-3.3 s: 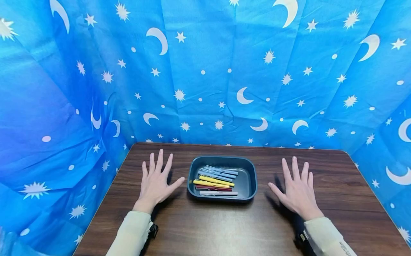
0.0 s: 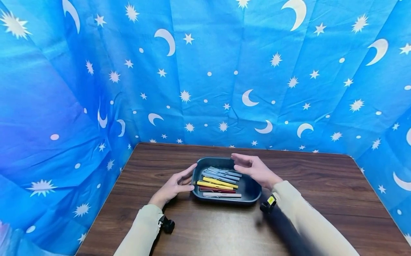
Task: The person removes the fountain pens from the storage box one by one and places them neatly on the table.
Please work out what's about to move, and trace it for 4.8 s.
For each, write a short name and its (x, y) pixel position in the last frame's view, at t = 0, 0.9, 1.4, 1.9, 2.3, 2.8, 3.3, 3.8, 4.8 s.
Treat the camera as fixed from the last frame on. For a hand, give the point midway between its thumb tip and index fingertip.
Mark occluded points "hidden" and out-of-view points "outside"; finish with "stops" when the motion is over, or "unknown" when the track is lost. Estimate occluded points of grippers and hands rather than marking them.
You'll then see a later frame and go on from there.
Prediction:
right hand: (224, 159) (219, 167) (220, 169) (219, 170) stops

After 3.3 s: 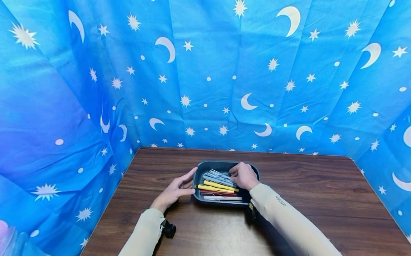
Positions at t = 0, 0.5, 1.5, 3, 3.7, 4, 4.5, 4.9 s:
light blue fountain pen: (226, 174) (227, 175) (224, 175) (256, 168) (280, 169) (283, 172) stops
right hand: (220, 174) (220, 175) (220, 175) (253, 167) (274, 169) (277, 172) stops

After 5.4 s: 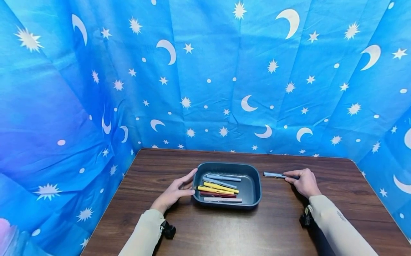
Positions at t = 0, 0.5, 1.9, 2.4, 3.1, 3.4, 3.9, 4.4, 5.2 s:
right hand: (274, 175) (274, 174) (264, 164) (250, 164) (227, 171) (225, 171) (221, 172) (220, 174) (220, 176)

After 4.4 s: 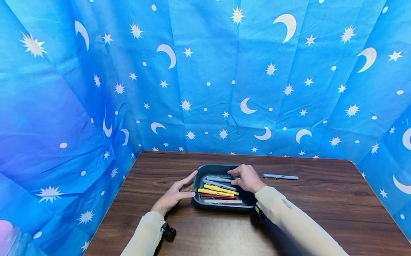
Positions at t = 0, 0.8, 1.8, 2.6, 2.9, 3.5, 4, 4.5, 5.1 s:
light blue fountain pen: (224, 179) (224, 179) (225, 180) (225, 180) (225, 179) (227, 178) (230, 177) (239, 176) (250, 174)
right hand: (220, 176) (220, 178) (222, 178) (221, 179) (221, 178) (223, 176) (229, 175) (237, 174) (248, 172)

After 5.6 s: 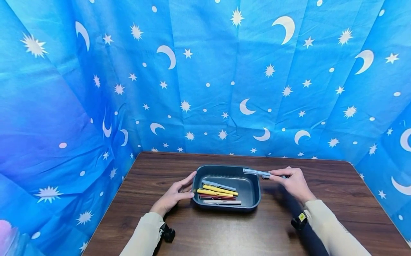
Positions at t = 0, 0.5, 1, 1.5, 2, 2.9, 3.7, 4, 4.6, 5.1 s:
light blue fountain pen: (261, 174) (273, 175) (280, 180) (280, 184) stops
right hand: (259, 173) (272, 175) (277, 180) (276, 184) stops

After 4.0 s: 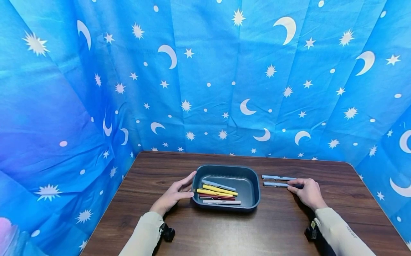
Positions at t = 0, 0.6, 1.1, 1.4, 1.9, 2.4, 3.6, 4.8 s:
right hand: (277, 184) (278, 184) (278, 184) (277, 182) (277, 174) (264, 169) (235, 168) (219, 173)

